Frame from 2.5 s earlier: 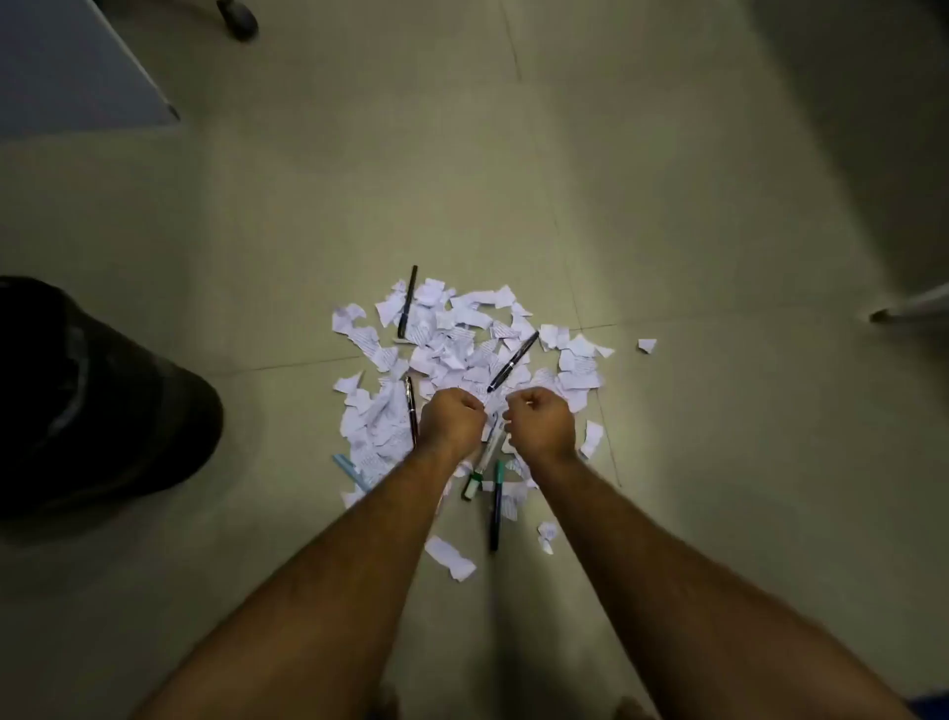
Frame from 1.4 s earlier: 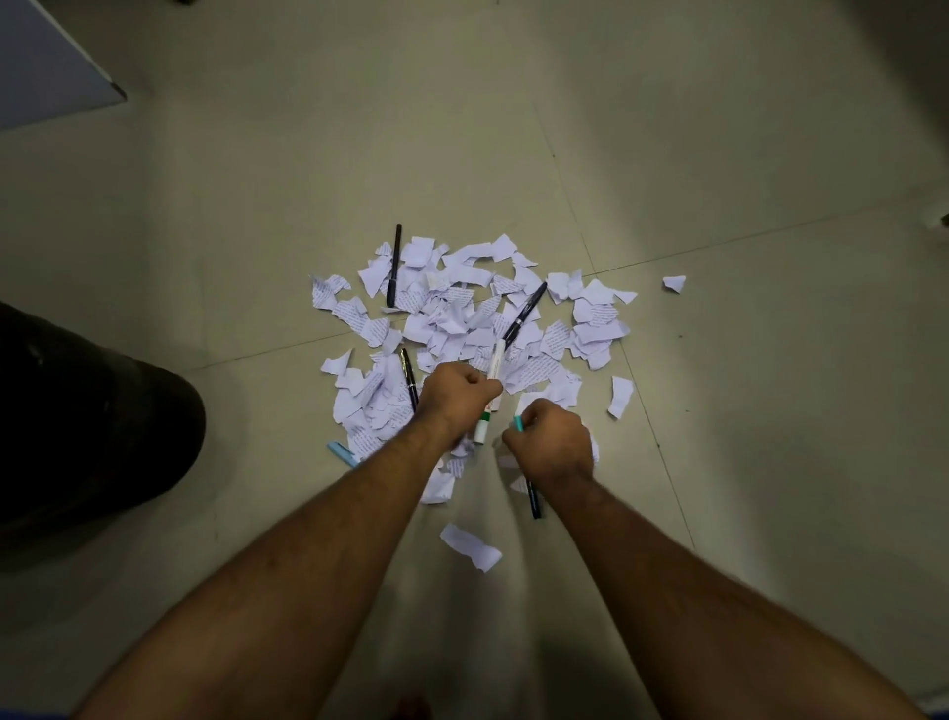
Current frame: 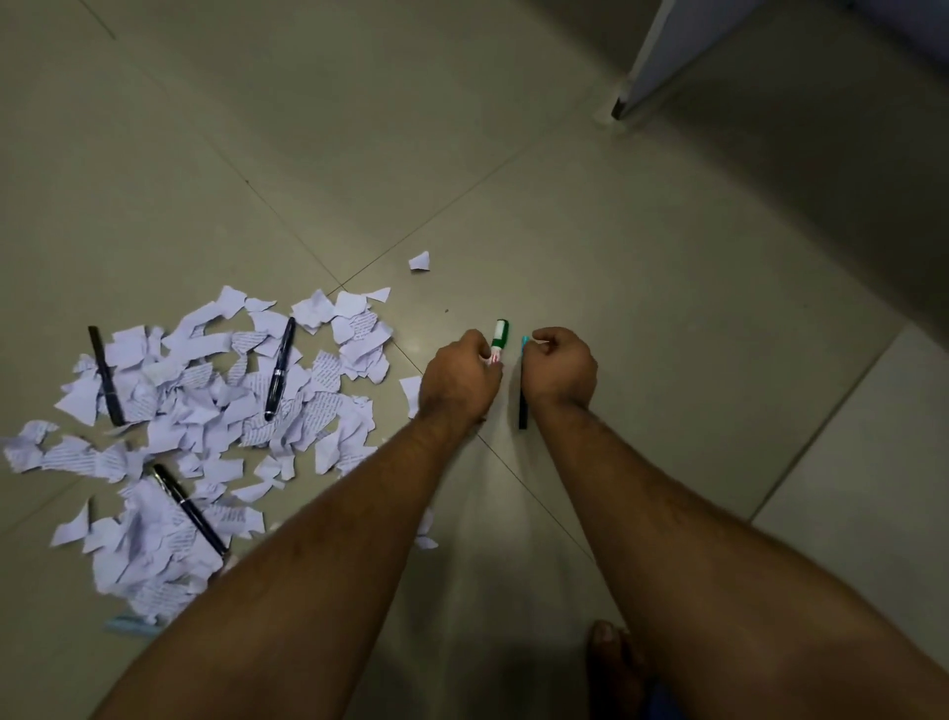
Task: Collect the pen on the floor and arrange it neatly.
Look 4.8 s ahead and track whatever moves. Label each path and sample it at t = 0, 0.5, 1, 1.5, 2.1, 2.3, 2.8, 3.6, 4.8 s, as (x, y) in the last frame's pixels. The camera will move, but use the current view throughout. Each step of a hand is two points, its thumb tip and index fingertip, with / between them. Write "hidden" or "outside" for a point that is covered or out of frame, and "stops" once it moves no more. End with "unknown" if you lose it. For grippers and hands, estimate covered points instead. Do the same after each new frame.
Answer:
white marker with green band: (492, 364) (476, 351) stops
black pen with gold trim: (190, 511) (190, 511) (170, 495) (210, 408) (504, 351) (511, 356) (527, 362) stops
black pen with silver trim: (279, 368) (279, 368) (253, 359) (275, 348) (556, 369) (546, 363) (554, 364) stops
light blue pen: (135, 626) (135, 626) (135, 626) (135, 626) (135, 626) (135, 626) (135, 626) (146, 633) outside
slim black pen: (105, 376) (105, 376) (105, 376) (105, 376) (105, 376) (105, 376) (105, 376) (105, 376) (57, 422)
left hand: (500, 357)/(486, 352) (252, 411)/(253, 418) (183, 500)/(153, 508) (216, 419)/(201, 423) (507, 360)/(496, 358) (514, 359)/(503, 362) (315, 392)/(307, 386) (120, 600)/(98, 629) (35, 494)/(9, 515)
right hand: (539, 346)/(537, 336) (285, 371)/(291, 374) (241, 386)/(281, 379) (267, 390)/(283, 398) (544, 399)/(552, 406) (544, 393)/(550, 398) (336, 369)/(335, 361) (131, 498)/(138, 493) (66, 437)/(76, 414)

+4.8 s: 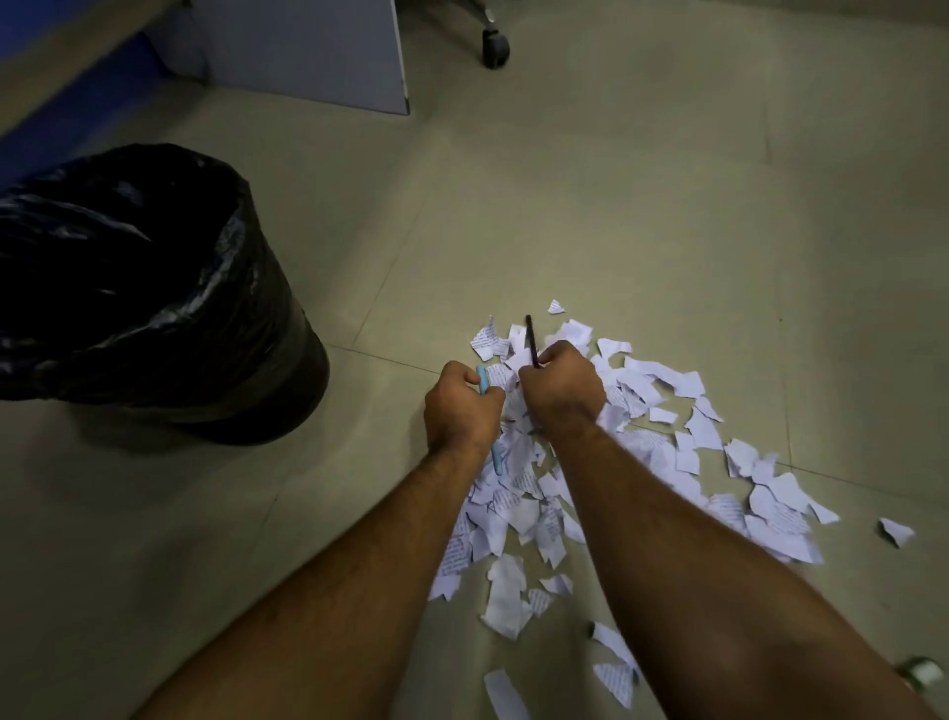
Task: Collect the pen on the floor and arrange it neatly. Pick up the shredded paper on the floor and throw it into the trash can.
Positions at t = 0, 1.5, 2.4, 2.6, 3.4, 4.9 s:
light blue pen: (489, 417) outside outside stops
slim black pen: (532, 352) outside stops
torn white paper scraps: (615, 438) (615, 438) (615, 438) (638, 484) (628, 484) (636, 486)
left hand: (498, 386)/(479, 384) outside (709, 508)/(697, 468) (688, 501)/(678, 467) (667, 538)/(621, 459) (627, 470)/(636, 449)
right hand: (530, 367)/(543, 357) outside (777, 493)/(827, 488) (727, 501)/(737, 475) (668, 532)/(692, 499) (692, 508)/(691, 489)

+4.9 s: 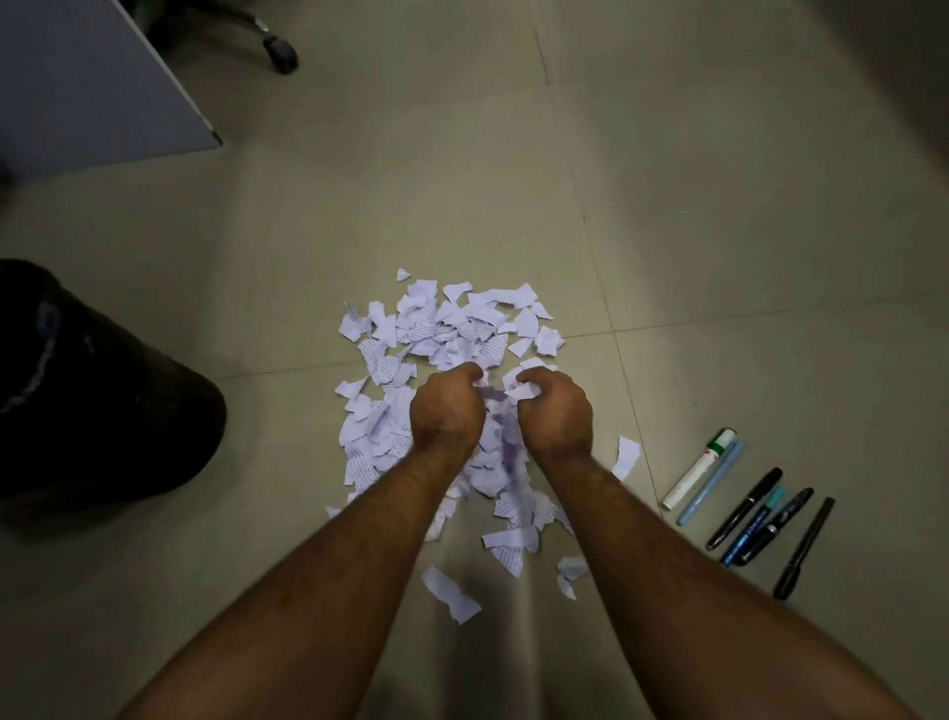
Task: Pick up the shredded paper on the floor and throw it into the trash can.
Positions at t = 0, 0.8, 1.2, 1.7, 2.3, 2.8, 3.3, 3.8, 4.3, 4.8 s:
torn white paper scraps: (501, 392) (47, 275) outside (361, 361) (361, 361) (433, 407) (432, 435) (432, 450) (413, 412) (112, 256)
left hand: (467, 381)/(474, 363) outside outside outside (352, 363)/(352, 354) (444, 456)/(382, 408) (463, 499)/(409, 420) (428, 467)/(421, 456) (366, 415)/(372, 409) (98, 265)/(97, 274)
right hand: (523, 390)/(522, 377) (29, 256)/(21, 248) outside outside (366, 341)/(361, 329) (440, 470)/(474, 410) (445, 460)/(449, 387) (451, 451)/(444, 446) (445, 395)/(452, 396) (174, 271)/(205, 290)

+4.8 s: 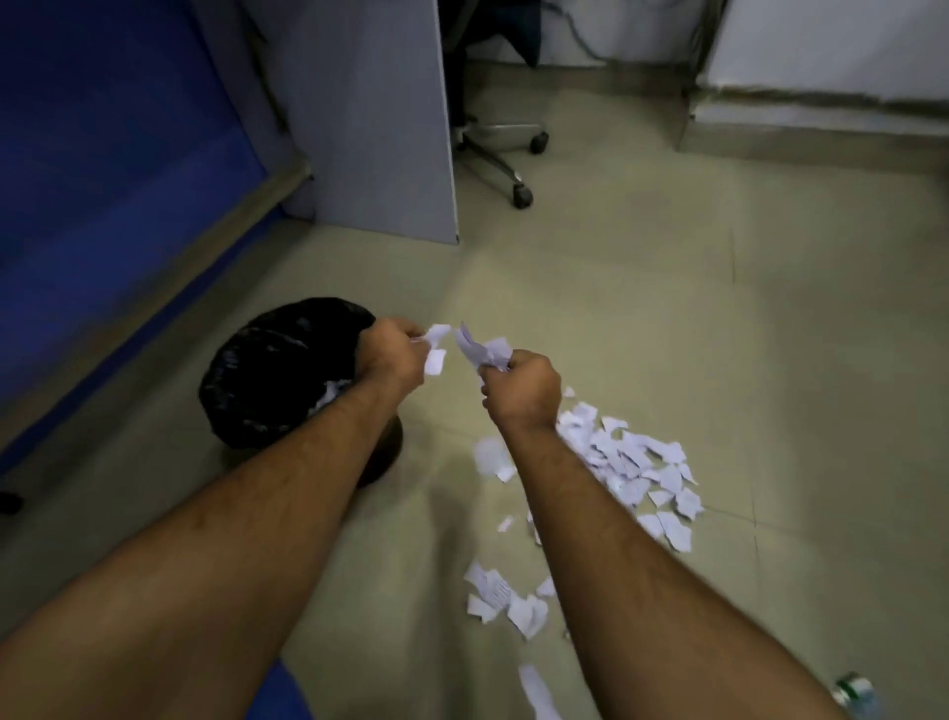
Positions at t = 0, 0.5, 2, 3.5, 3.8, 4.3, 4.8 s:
torn white paper scraps: (467, 350) (274, 337) (578, 531) (568, 527) (576, 510) (514, 401) (276, 329)
left hand: (435, 342)/(426, 345) (268, 343)/(265, 344) (555, 580)/(552, 524) (553, 523)/(547, 516) (542, 498)/(547, 502) (483, 389)/(491, 388) (276, 318)/(275, 336)
right hand: (483, 365)/(486, 379) (310, 346)/(326, 347) (580, 558)/(597, 536) (586, 523)/(584, 513) (610, 502)/(606, 492) (539, 399)/(530, 390) (308, 334)/(306, 332)

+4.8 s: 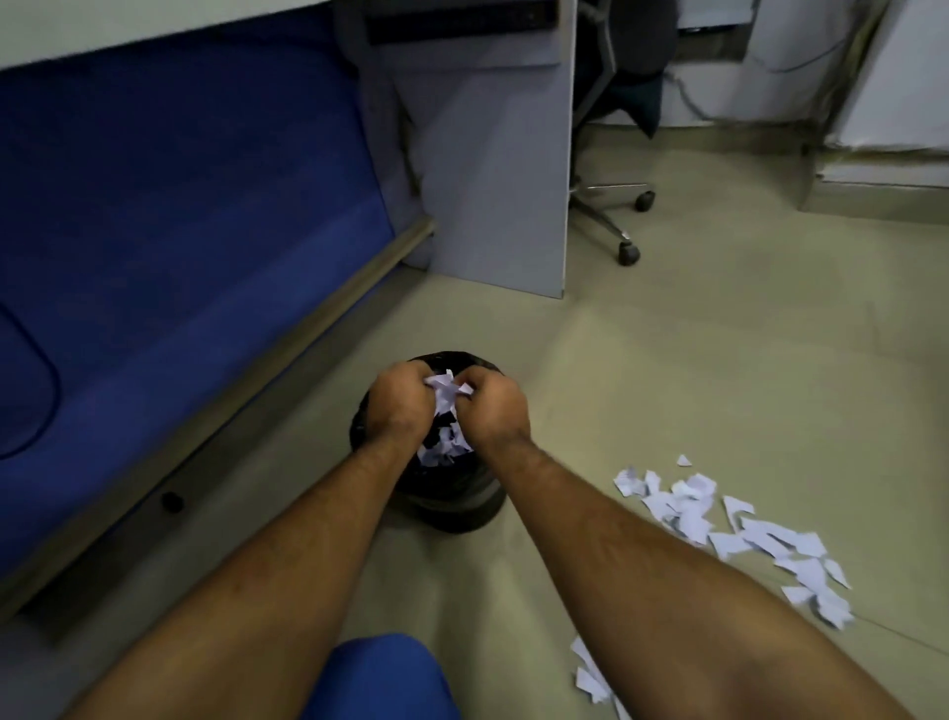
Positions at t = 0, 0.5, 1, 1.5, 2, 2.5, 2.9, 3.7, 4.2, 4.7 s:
torn white paper scraps: (446, 392) (702, 560) (702, 560) (732, 627) (746, 654) (756, 650) (759, 648) (755, 634) (730, 617) (711, 593)
left hand: (432, 376)/(428, 391) (442, 416)/(448, 415) (604, 471)/(601, 472) outside/(692, 675) outside outside outside outside/(724, 687) (680, 712)/(669, 638) (660, 650)/(621, 601)
right hand: (459, 393)/(456, 390) (472, 409)/(460, 398) (623, 465)/(618, 451) (719, 715)/(747, 698) outside outside outside (776, 712)/(779, 663) (720, 713)/(740, 672) (701, 661)/(718, 631)

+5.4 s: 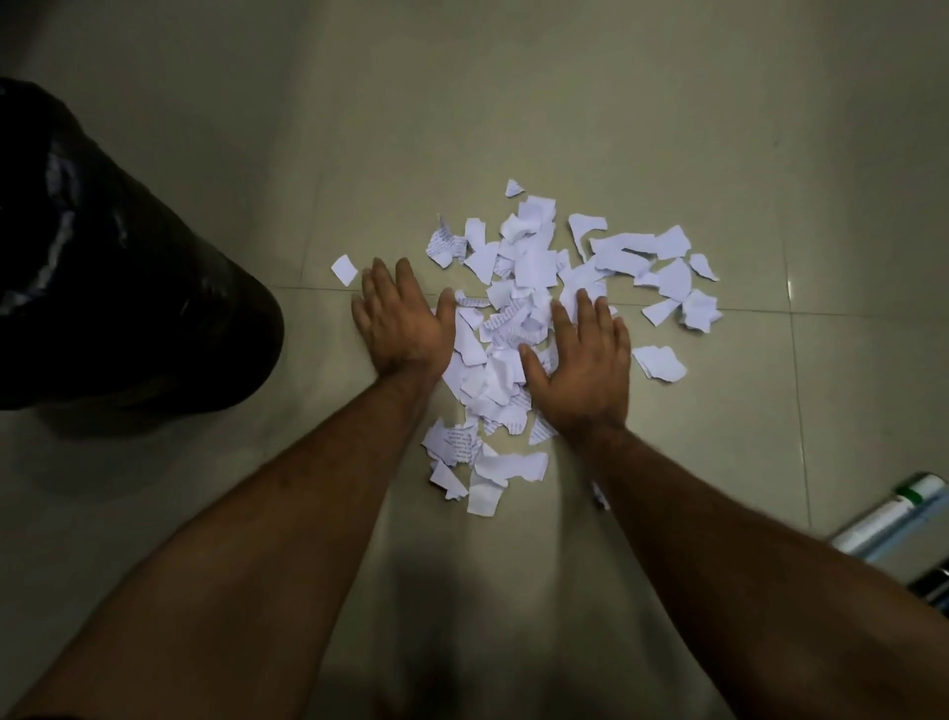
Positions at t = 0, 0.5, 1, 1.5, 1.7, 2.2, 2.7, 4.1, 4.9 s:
torn white paper scraps: (512, 327) (521, 319) (535, 321) (544, 329) (550, 335) (547, 340) (523, 348) (559, 361) (558, 329)
left hand: (442, 294)/(397, 268) (467, 293)/(447, 260) (545, 236)/(524, 198) (614, 256)/(614, 220) (625, 259)/(624, 256) (577, 269)/(566, 236) (523, 279)/(518, 261) (577, 395)/(527, 341) (517, 312)/(520, 309)
right hand: (531, 346)/(568, 304) (533, 342)/(578, 294) (529, 350)/(575, 298) (527, 345)/(574, 299) (540, 347)/(570, 315) (624, 290)/(665, 262) (540, 298)/(554, 261) (591, 374)/(595, 356) (607, 346)/(598, 319)

